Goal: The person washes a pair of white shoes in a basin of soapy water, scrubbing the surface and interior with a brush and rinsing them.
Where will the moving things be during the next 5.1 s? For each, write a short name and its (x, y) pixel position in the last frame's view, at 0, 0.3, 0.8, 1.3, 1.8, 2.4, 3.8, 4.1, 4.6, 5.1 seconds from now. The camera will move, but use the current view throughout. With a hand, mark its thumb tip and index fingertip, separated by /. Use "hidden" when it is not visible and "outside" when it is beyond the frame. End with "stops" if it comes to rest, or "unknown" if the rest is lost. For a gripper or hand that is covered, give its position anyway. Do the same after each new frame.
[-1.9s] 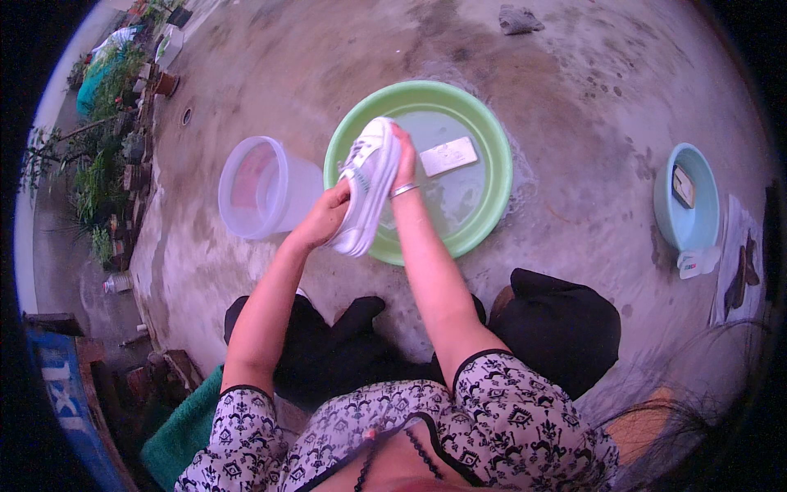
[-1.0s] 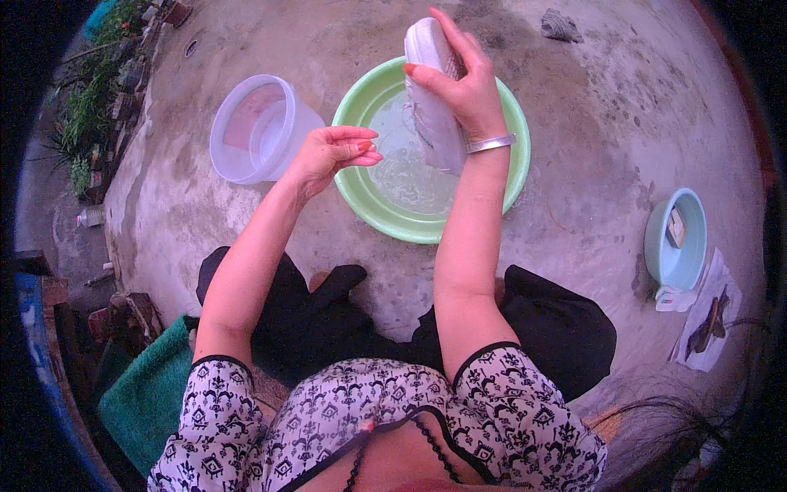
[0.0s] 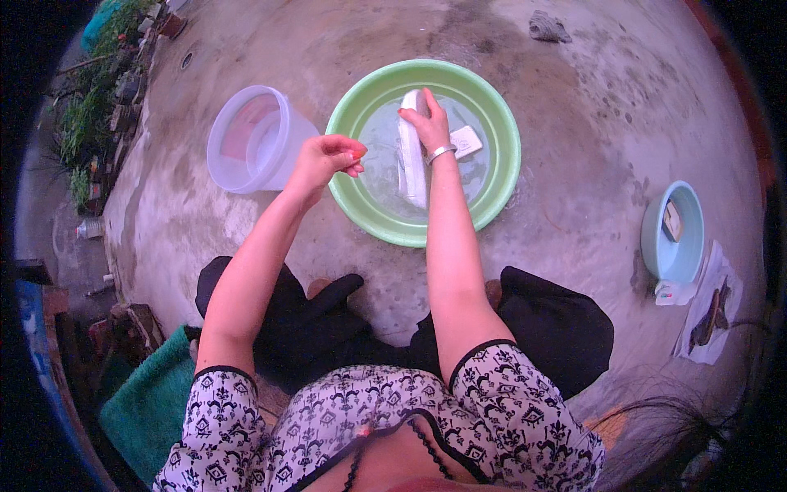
white lace-up sneaker: (412, 150) (406, 166) (394, 159) (369, 151) (359, 142) (351, 140) (357, 129) (345, 133) (336, 138) (348, 129)
left hand: (353, 155)/(360, 150) (341, 155)/(348, 147) (361, 171)/(370, 162) (363, 183)/(376, 167) (359, 161)/(363, 149) (355, 140)/(360, 125) (336, 158)/(337, 152) (329, 153)/(329, 151) (320, 148)/(318, 149) (324, 136)/(324, 127)
right hand: (401, 114)/(425, 91) (402, 138)/(436, 123) (419, 130)/(395, 123) (395, 120)/(373, 115) (384, 107)/(363, 102) (383, 93)/(359, 85) (379, 89)/(358, 85) (367, 89)/(345, 86) (355, 88)/(336, 85) (373, 87)/(352, 81)

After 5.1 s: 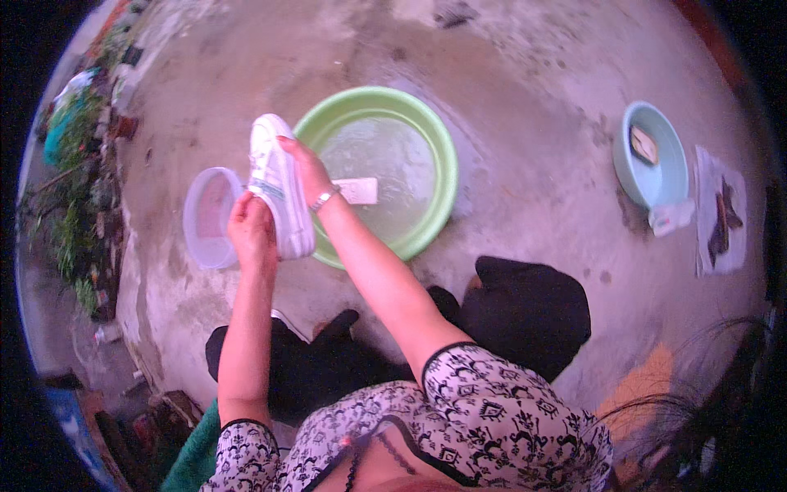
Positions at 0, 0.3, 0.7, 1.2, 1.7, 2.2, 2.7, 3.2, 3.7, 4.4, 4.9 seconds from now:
white lace-up sneaker: (280, 184) (287, 172) (284, 159) (274, 158) (303, 164) (284, 205) (297, 202) (370, 190) (337, 205) (345, 211) (351, 209)
left hand: (262, 198)/(260, 190) (275, 191)/(282, 187) (294, 184)/(305, 167) (287, 171)/(303, 154) (310, 184)/(315, 161) (288, 175)/(284, 160) (302, 171)/(309, 165) (366, 184)/(371, 179) (333, 179)/(342, 182) (347, 184)/(351, 184) (352, 187)/(353, 188)
right hand: (287, 140)/(271, 140) (296, 130)/(278, 128) (275, 153)/(268, 111) (269, 179)/(242, 129) (315, 112)/(292, 117) (275, 157)/(260, 168) (304, 153)/(294, 155) (364, 164)/(376, 147) (354, 166)/(336, 179) (366, 176)/(346, 177) (374, 173)/(352, 173)

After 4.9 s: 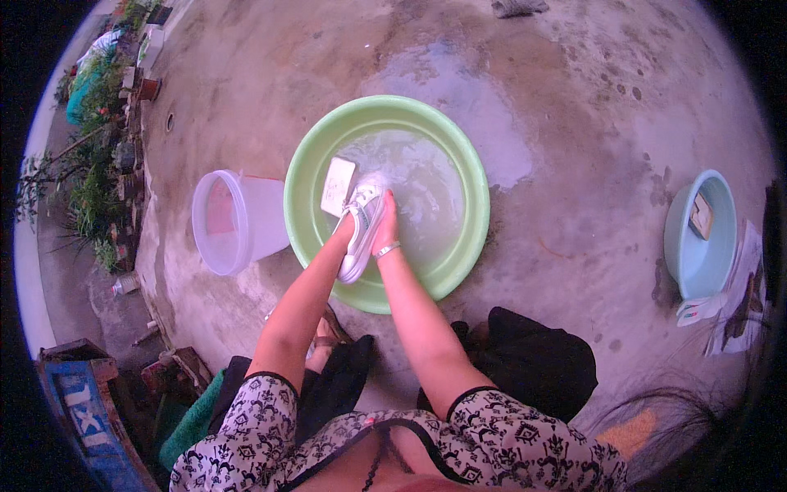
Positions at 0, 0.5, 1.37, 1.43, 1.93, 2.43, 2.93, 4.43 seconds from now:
white lace-up sneaker: (363, 226) (366, 224) (360, 222) (357, 223) (359, 224) (358, 216) (389, 191) (361, 194)
left hand: (365, 201)/(369, 198) (365, 198)/(375, 200) (371, 228)/(376, 208) (371, 226)/(375, 206) (378, 213)/(376, 196) (372, 200)/(369, 187) (369, 254)/(382, 237) (353, 211)/(359, 192)
right hand: (391, 192)/(367, 186) (396, 192)/(373, 184) (394, 193)/(367, 188) (391, 191)/(365, 187) (392, 188)/(368, 182) (388, 183)/(362, 178) (382, 167)/(401, 146) (391, 165)/(364, 160)

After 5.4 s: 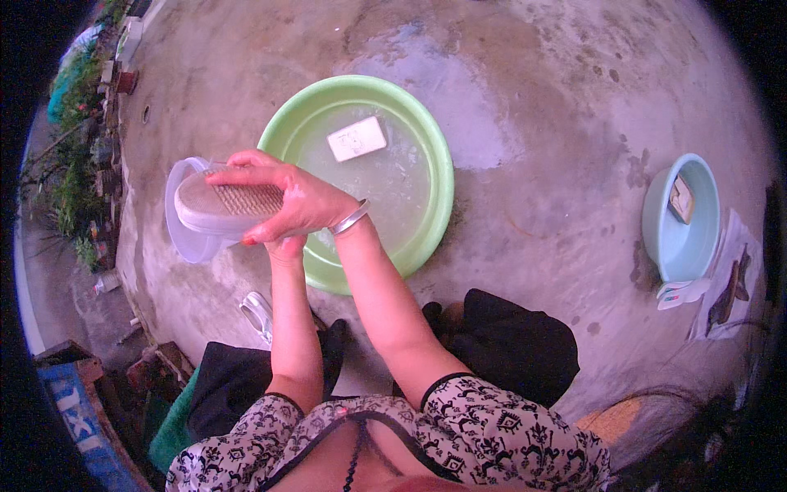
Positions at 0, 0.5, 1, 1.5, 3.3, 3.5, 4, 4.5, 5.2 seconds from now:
white lace-up sneaker: (231, 204) (309, 169) (307, 194) (319, 206) (277, 249) (275, 245) (272, 260) (293, 228) (307, 218)
left hand: (254, 209)/(268, 180) (276, 205)/(278, 198) (287, 204)/(283, 184) (274, 190)/(274, 181) (263, 220)/(291, 223) (235, 203)/(256, 197) (232, 209)/(247, 201) (261, 181)/(277, 187) (292, 174)/(308, 175)
right hand: (256, 248)/(213, 189) (317, 147)/(308, 123) (330, 133)/(304, 142) (336, 133)/(329, 139) (253, 241)/(247, 231) (255, 235)/(240, 229) (249, 245)/(235, 228) (275, 216)/(260, 213) (294, 202)/(284, 192)

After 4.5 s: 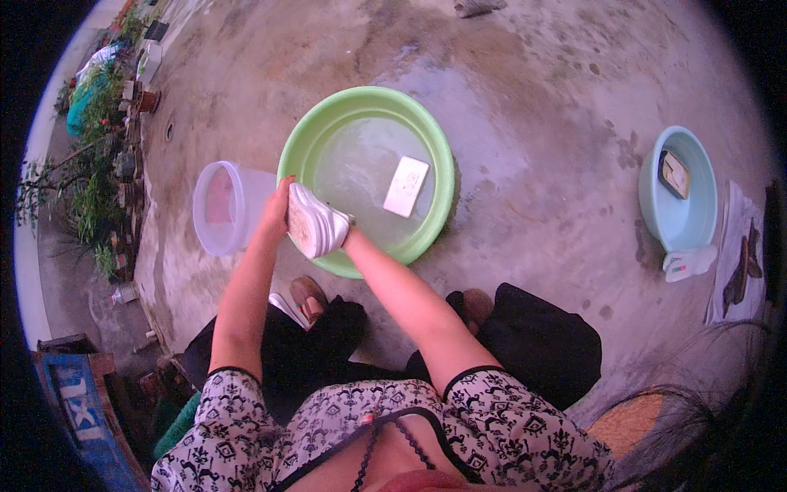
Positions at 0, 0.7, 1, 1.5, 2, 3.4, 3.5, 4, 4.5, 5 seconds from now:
white lace-up sneaker: (316, 221) (329, 211) (335, 192) (367, 172) (322, 186) (301, 190) (308, 190) (275, 175) (313, 215) (345, 211)
left hand: (288, 176)/(302, 184) (317, 170)/(331, 174) (320, 157)/(317, 146) (377, 172)/(343, 165) (309, 157)/(330, 165) (280, 166)/(292, 171) (288, 170)/(296, 175) (266, 151)/(286, 161) (307, 183)/(311, 185) (343, 180)/(345, 184)
right hand: (300, 210)/(286, 208) (318, 196)/(309, 188) (342, 198)/(331, 195) (386, 193)/(384, 195) (310, 200)/(305, 178) (291, 185)/(286, 165) (300, 175)/(300, 160) (284, 196)/(273, 175) (307, 177)/(302, 169) (347, 170)/(327, 179)

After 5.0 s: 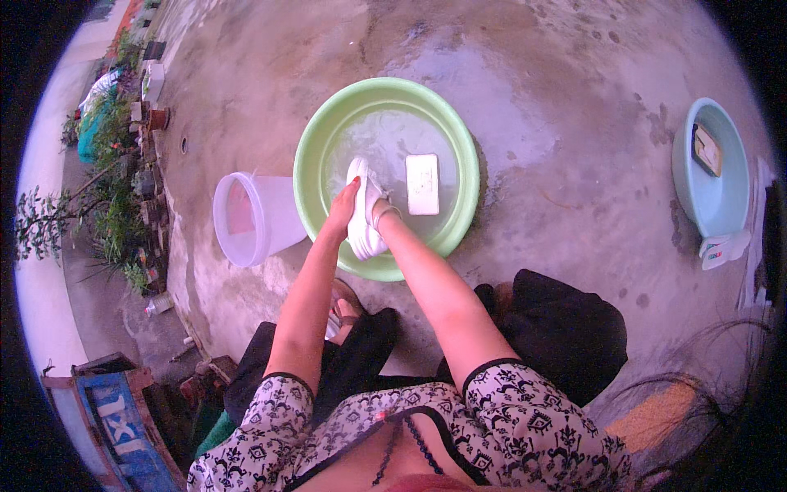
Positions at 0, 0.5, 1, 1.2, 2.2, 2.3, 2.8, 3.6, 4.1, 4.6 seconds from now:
white lace-up sneaker: (365, 209) (383, 174) (345, 201) (338, 211) (247, 236) (259, 251) (278, 275) (263, 278) (240, 277) (249, 269)
left hand: (359, 178)/(363, 181) (376, 176)/(367, 173) (343, 165)/(357, 171) (332, 175)/(345, 178) (210, 192)/(256, 187) (216, 202)/(265, 197) (232, 229)/(286, 220) (195, 261)/(221, 223) (175, 274)/(193, 231) (183, 256)/(202, 219)
right hand: (363, 167)/(344, 177) (376, 184)/(390, 171) (341, 158)/(314, 169) (327, 166)/(302, 177) (302, 156)/(297, 154) (299, 156)/(300, 157) (287, 223)/(285, 202) (280, 256)/(263, 212) (267, 268)/(244, 227) (271, 255)/(260, 235)

